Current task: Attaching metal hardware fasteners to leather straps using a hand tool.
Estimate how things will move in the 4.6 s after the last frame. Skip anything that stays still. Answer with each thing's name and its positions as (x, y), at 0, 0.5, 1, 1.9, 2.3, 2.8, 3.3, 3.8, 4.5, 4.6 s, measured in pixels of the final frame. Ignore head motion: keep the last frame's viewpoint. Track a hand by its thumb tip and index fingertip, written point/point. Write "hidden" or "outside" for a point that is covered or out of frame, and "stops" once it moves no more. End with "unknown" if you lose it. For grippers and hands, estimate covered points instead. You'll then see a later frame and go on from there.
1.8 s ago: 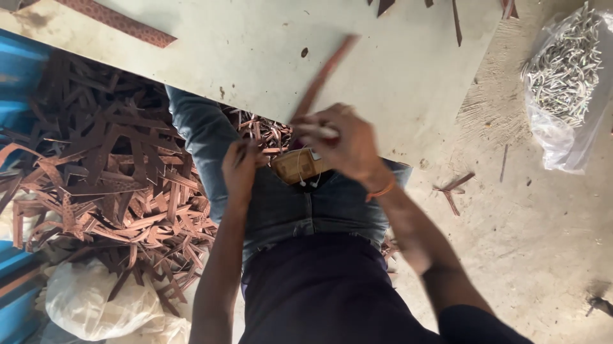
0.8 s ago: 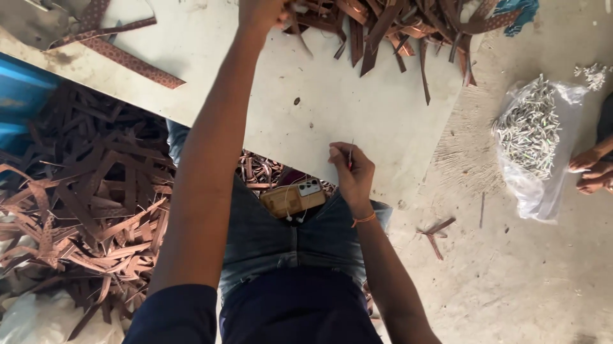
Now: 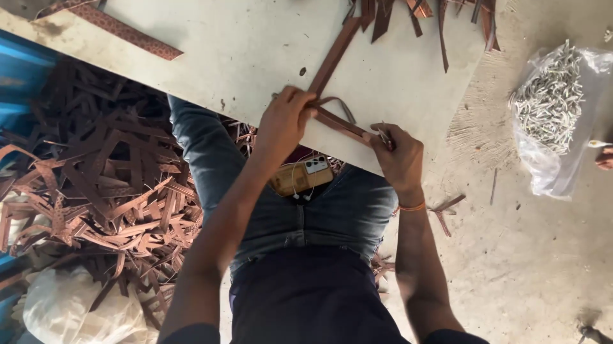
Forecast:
small metal snips with red handle: (384, 139) (355, 113) (330, 125) (339, 122) stops
brown V-shaped leather strap: (321, 84) (324, 90) (326, 93) stops
thin brown leather strip: (337, 102) (334, 106) hidden hidden hidden hidden (302, 112) stops
left hand: (314, 111)/(310, 102) (322, 116)/(315, 105) (315, 127)/(314, 106) (318, 110)/(316, 111) (318, 110)/(317, 110) (320, 109)/(318, 110) (315, 109)/(314, 109) stops
right hand: (369, 135)/(379, 127) (350, 116)/(355, 104) (310, 130)/(308, 124) (337, 125)/(339, 113) (336, 122)/(338, 116) stops

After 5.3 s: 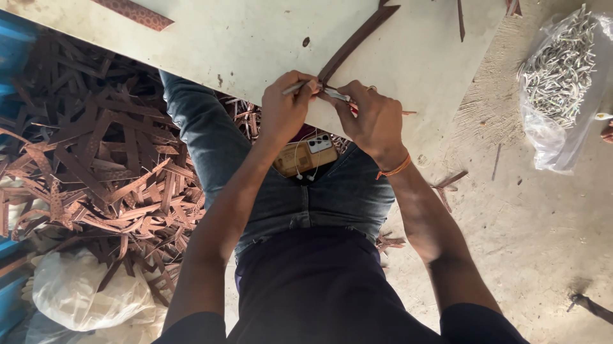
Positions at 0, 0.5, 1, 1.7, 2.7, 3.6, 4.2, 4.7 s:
small metal snips with red handle: (340, 97) (339, 95) (340, 95) (339, 92) (334, 90) (330, 90) (332, 87) (326, 90)
thin brown leather strip: (296, 88) (301, 86) (290, 85) (300, 100) (312, 103) (289, 101) stops
left hand: (313, 83)/(316, 83) (313, 82)/(315, 82) (311, 80)/(314, 82) (313, 89)/(316, 83) (316, 98)/(313, 90) (305, 89)/(307, 88) stops

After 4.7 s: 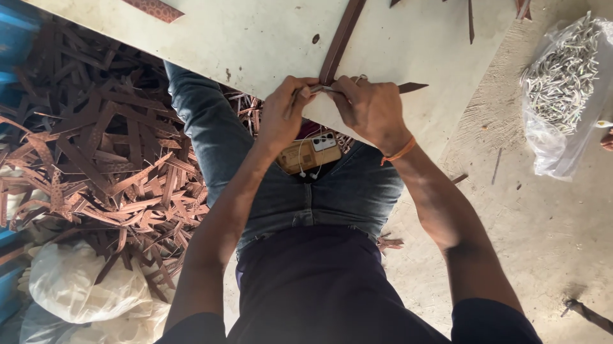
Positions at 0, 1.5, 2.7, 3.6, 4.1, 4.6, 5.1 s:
small metal snips with red handle: (330, 89) (334, 92) (332, 91) (352, 102) (371, 95) (391, 61) (379, 132)
brown V-shaped leather strap: hidden hidden hidden hidden outside (362, 49) (342, 120)
thin brown leather strip: (293, 101) (291, 105) (262, 106) hidden hidden hidden hidden
thin brown leather strip: hidden hidden hidden hidden hidden (328, 41) (349, 85)
left hand: (308, 88)/(311, 87) (304, 92)/(308, 86) (272, 97)/(282, 97) (296, 141)/(296, 136) outside (290, 91)/(306, 71) (335, 120)/(328, 115)
right hand: (331, 93)/(343, 92) (329, 96)/(338, 89) (325, 96)/(334, 93) (330, 97)/(333, 85) (351, 85)/(350, 80) (381, 59)/(363, 63) (354, 128)/(350, 129)

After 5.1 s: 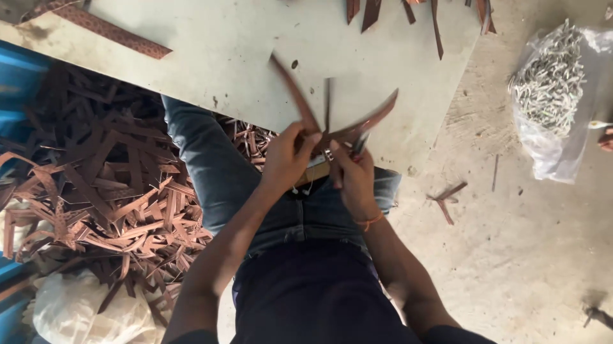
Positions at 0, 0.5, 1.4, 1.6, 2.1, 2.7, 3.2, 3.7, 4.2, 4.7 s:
small metal snips with red handle: (359, 145) (371, 124) (351, 101) (348, 105) (334, 120) (358, 116) (338, 116) (333, 115) (335, 116) (327, 113)
brown V-shaped leather strap: (324, 137) (310, 86) (319, 93) (317, 93) (322, 96) stops
thin brown leather strip: (328, 103) (334, 81) (335, 98) (330, 105) hidden hidden (298, 113) (309, 115) (295, 109) (296, 113)
left hand: (318, 137)/(311, 132) (313, 106)/(309, 94) (308, 126)/(312, 104) (308, 126)/(311, 105) (318, 129)/(314, 108) (318, 109)/(317, 110) (316, 109)/(316, 109) (320, 110)/(319, 111) (314, 109)/(313, 110) (315, 121)/(314, 115)
right hand: (335, 143)/(332, 144) (357, 120)/(357, 119) (339, 100)/(341, 89) (346, 104)/(347, 93) (318, 124)/(329, 125) (341, 112)/(352, 103) (336, 120)/(336, 108) (330, 116)/(331, 110) stops

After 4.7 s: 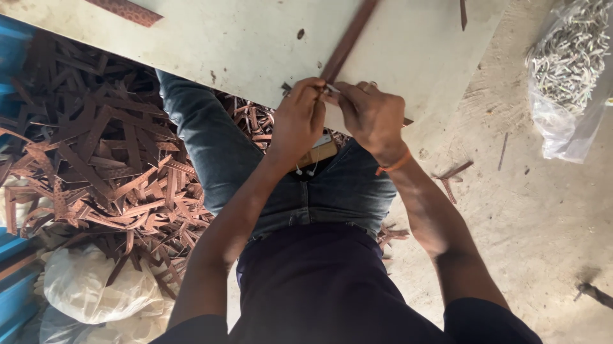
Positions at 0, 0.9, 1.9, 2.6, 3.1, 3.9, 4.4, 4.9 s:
small metal snips with red handle: (335, 91) (340, 96) (342, 96) (343, 101) (336, 96) (339, 96) (324, 92) (325, 90)
brown V-shaped leather strap: (331, 70) (331, 71) (329, 74) (329, 64) (319, 72) (318, 78) (319, 74) (321, 72)
thin brown leather strip: (300, 90) (303, 98) (298, 104) (331, 48) (314, 70) (288, 103) (278, 96) (295, 100)
left hand: (321, 99)/(321, 93) (317, 92)/(317, 88) (314, 95)/(316, 94) (328, 83)/(322, 76) (317, 90)/(308, 93) (301, 94)/(295, 92) (295, 88)/(296, 90) (301, 96)/(298, 96)
right hand: (341, 93)/(340, 86) (341, 98)/(342, 87) (343, 96)/(341, 86) (337, 98)/(334, 90) (334, 97)/(337, 88) (334, 97)/(335, 92) (326, 93)/(331, 94) (324, 92)/(330, 93)

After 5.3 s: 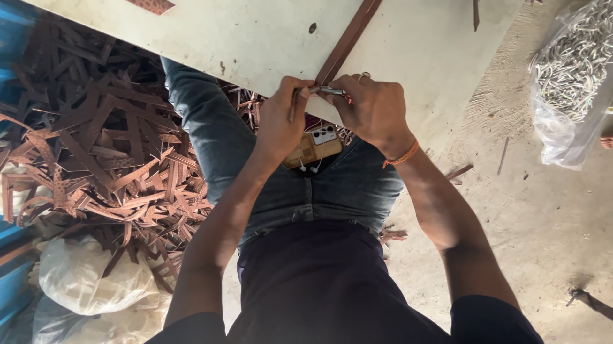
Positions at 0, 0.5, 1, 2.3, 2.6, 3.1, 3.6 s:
small metal snips with red handle: (333, 92) (330, 90) (330, 90) (328, 89) (325, 93) (320, 95) (349, 105)
thin brown leather strip: (294, 103) (295, 98) (288, 93) (274, 90) (271, 95) (271, 113) (159, 99)
left hand: (307, 87)/(308, 83) (307, 85)/(306, 83) (301, 85)/(303, 84) (282, 84)/(291, 85) (284, 88)/(293, 87) (282, 101)/(288, 102) (151, 124)/(177, 119)
right hand: (329, 94)/(337, 88) (329, 91)/(338, 90) (329, 93)/(334, 89) (322, 92)/(327, 87) (316, 96)/(322, 85) (311, 99)/(315, 90) (325, 114)/(339, 88)

